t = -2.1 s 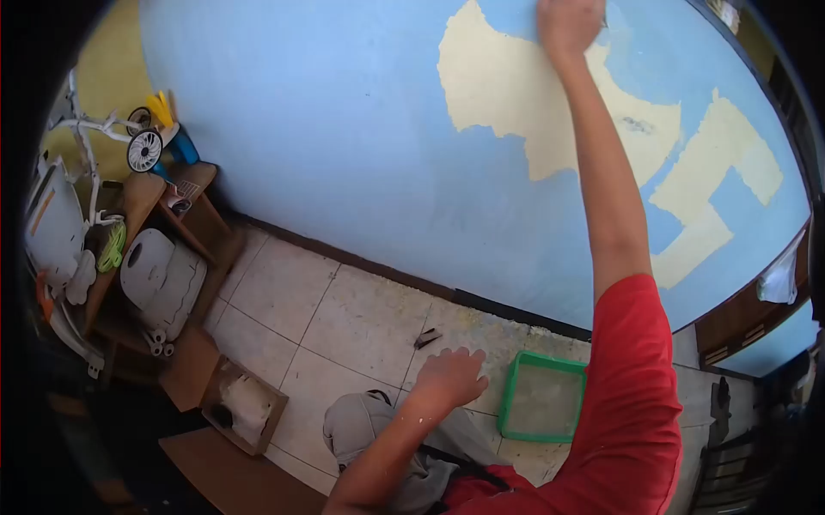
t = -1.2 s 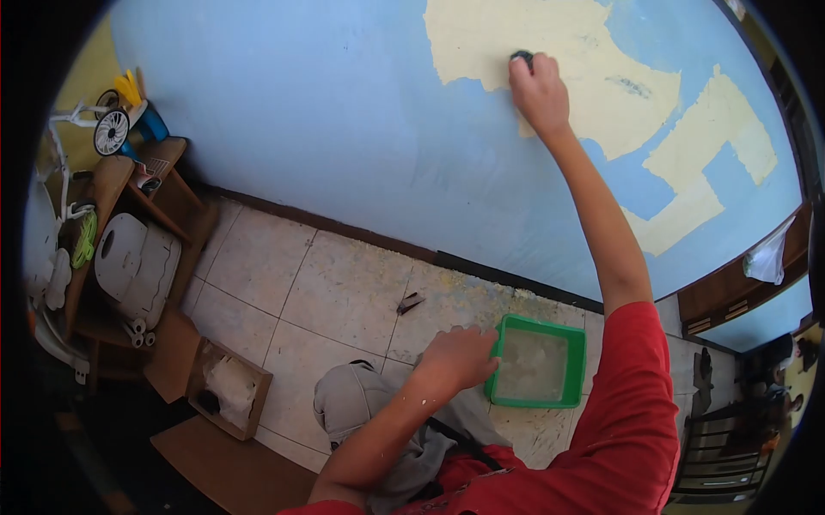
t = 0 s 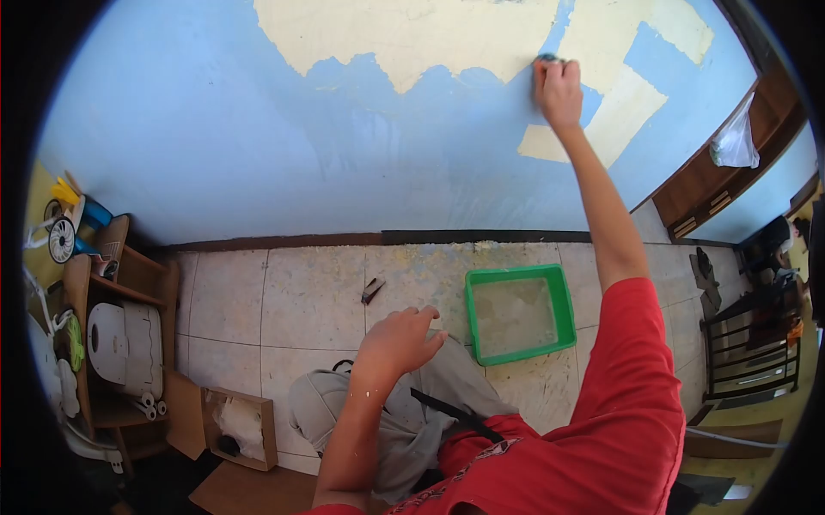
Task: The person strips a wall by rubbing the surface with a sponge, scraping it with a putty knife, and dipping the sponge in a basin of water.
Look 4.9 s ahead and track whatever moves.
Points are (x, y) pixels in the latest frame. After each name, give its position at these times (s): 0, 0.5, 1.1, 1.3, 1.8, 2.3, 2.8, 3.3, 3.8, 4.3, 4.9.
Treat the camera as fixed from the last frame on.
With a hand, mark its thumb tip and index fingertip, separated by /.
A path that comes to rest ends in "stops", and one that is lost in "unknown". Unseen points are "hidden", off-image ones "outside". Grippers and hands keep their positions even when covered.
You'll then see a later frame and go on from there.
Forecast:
dark sponge with orange side: (548, 59) (515, 96) (585, 68) (593, 57) (613, 29) (619, 38) (624, 47) (630, 55) (549, 209) (498, 290) (447, 292)
left hand: (440, 329)/(429, 311) (455, 341)/(443, 321) (442, 365)/(429, 344) (433, 360)/(420, 340) (438, 308)/(429, 289) (398, 306)/(383, 289) (424, 318)/(411, 305) (408, 339)/(393, 326) (414, 326)/(401, 313) (416, 345)/(403, 328) (403, 383)/(388, 365)
right hand: (537, 60)/(545, 64) (510, 106)/(514, 105) (582, 70)/(590, 76) outside (604, 34)/(614, 36) outside outside (625, 56)/(629, 62) (548, 213)/(552, 211) (493, 292)/(498, 282) (383, 290)/(376, 285)

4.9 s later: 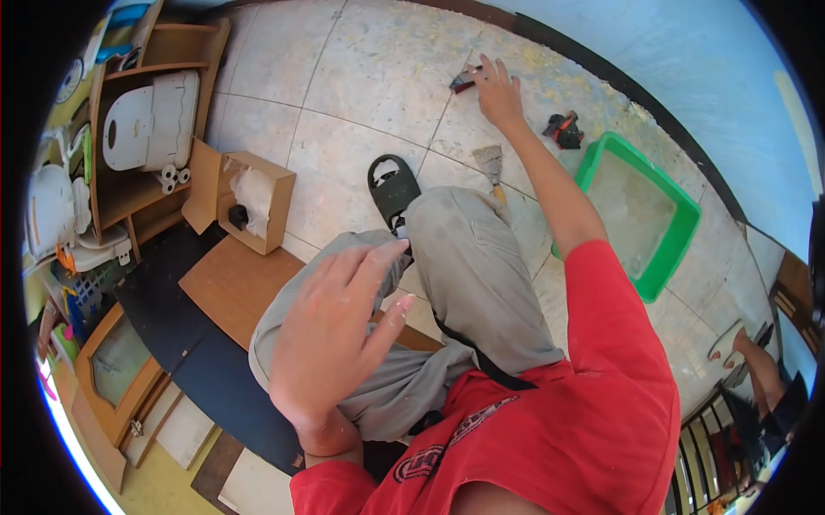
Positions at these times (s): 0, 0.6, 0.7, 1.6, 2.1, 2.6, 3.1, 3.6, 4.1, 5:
folded maroon sandpaper: (464, 80) (610, 70) (691, 99) hidden hidden hidden (771, 107) (545, 115) (538, 116) (538, 116)
putty knife with wooden handle: (491, 169) (491, 169) (491, 169) (491, 169) (491, 169) (491, 169) (491, 169) (491, 169) (512, 155) hidden
left hand: (405, 299)/(398, 246) (503, 244)/(502, 183) (530, 220)/(528, 161) (537, 168)/(524, 130) (538, 173)/(527, 132) (543, 164)/(530, 122) (553, 153)/(548, 112) (472, 282)/(470, 224) (469, 275)/(462, 221) (513, 179)/(528, 144)
right hand: (481, 84)/(476, 73) (632, 90)/(620, 66) (706, 128)/(698, 100) unknown

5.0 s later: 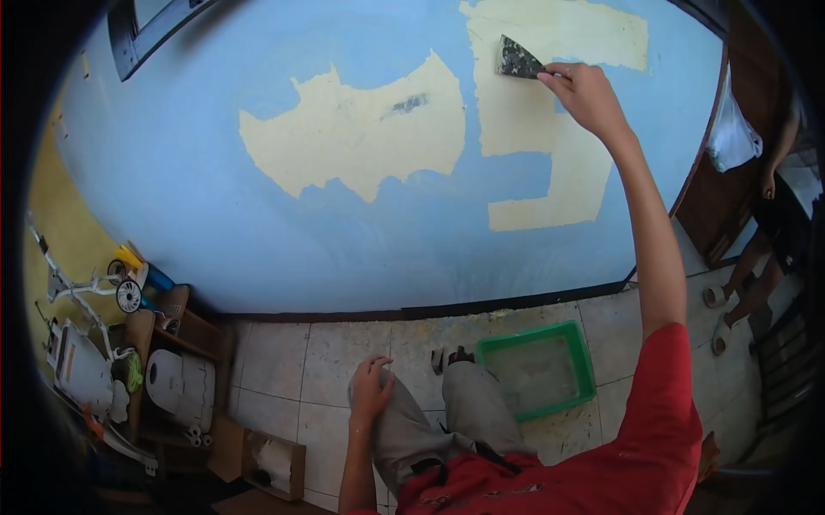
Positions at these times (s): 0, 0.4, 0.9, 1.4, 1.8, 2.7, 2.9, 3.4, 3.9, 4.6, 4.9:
putty knife with wooden handle: (528, 64) (529, 54) (520, 44) (524, 49) (501, 50) (502, 55) (501, 63) (503, 55) (500, 53) (501, 50) (542, 56)
left hand: (394, 375)/(392, 362) (383, 358)/(380, 347) (335, 160)/(333, 150) (360, 158)/(350, 146) (361, 202)/(352, 182) (384, 464)/(380, 465) (376, 444)/(372, 441) unknown
right hand: (544, 77)/(552, 75) (542, 53)/(551, 55) (530, 40)/(551, 53) (532, 50)/(549, 58) (505, 53)/(521, 47) (513, 56)/(524, 53) (510, 63)/(522, 59) (513, 59)/(527, 58) (514, 57)/(521, 55) (512, 57)/(525, 58) (556, 45)/(560, 53)

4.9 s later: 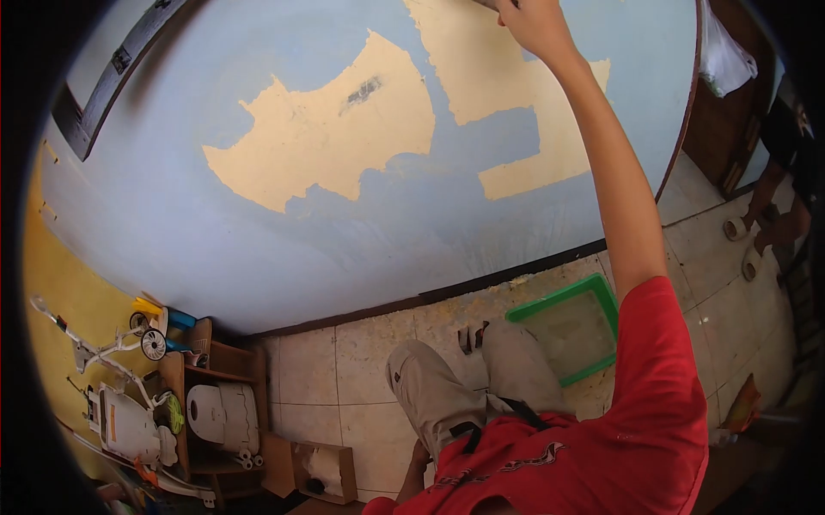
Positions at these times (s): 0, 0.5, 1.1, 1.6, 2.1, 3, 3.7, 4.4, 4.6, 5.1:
putty knife with wooden handle: (492, 4) (544, 93) (540, 108) (557, 113) (557, 115) (561, 316) (593, 165) (553, 310) (552, 328) (553, 336)
right hand: outside (537, 100)/(545, 109) (527, 114)/(534, 125) (559, 109)/(563, 123) (559, 107)/(559, 123) (562, 313)/(559, 311) (592, 167)/(599, 160) (549, 311)/(552, 309) (547, 334)/(554, 328) (551, 340)/(557, 349)

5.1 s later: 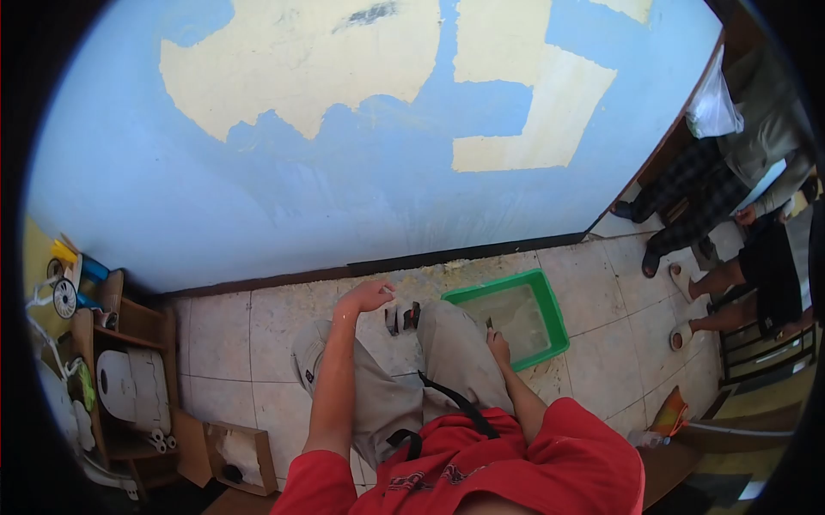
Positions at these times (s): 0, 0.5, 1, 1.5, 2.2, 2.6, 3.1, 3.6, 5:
putty knife with wooden handle: (490, 326) (500, 340) (500, 331) (500, 322) (615, 162) (658, 45) (666, 49) (659, 43) (510, 343)
left hand: (392, 298)/(391, 291) (394, 296)/(392, 292) (378, 286)/(375, 281) (374, 285)/(373, 279) (378, 284)/(376, 280) (379, 282)/(379, 277) (380, 283)/(379, 278) (383, 280)/(382, 276) (388, 284)/(387, 281)
right hand: (489, 329)/(493, 340) (494, 342)/(498, 347) (482, 348)/(491, 355) (493, 325)/(498, 334) (625, 162)/(602, 182) (657, 44)/(642, 55) (656, 45)/(655, 54) (650, 40)/(651, 47) (504, 345)/(503, 348)

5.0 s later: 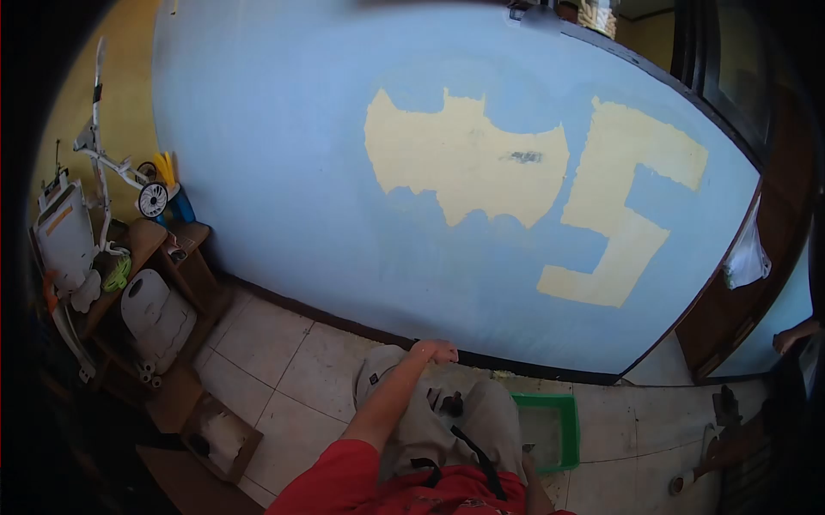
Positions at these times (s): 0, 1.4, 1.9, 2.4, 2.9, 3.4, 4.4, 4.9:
putty knife with wooden handle: (527, 449) (521, 448) (522, 447) (525, 426) (544, 363) (522, 296) (516, 315) (535, 277)
left hand: (456, 359)/(453, 357) outside outside (376, 456)/(409, 443) (474, 301)/(480, 287) (450, 363)/(454, 356) (443, 364)/(444, 356) (449, 359)/(451, 351)
right hand: (522, 449)/(518, 453) (510, 445)/(512, 451) (509, 442)/(511, 450) (526, 430)/(523, 434) (536, 363)/(538, 369) (528, 296)/(514, 315) (521, 319)/(526, 323) (537, 278)/(548, 285)

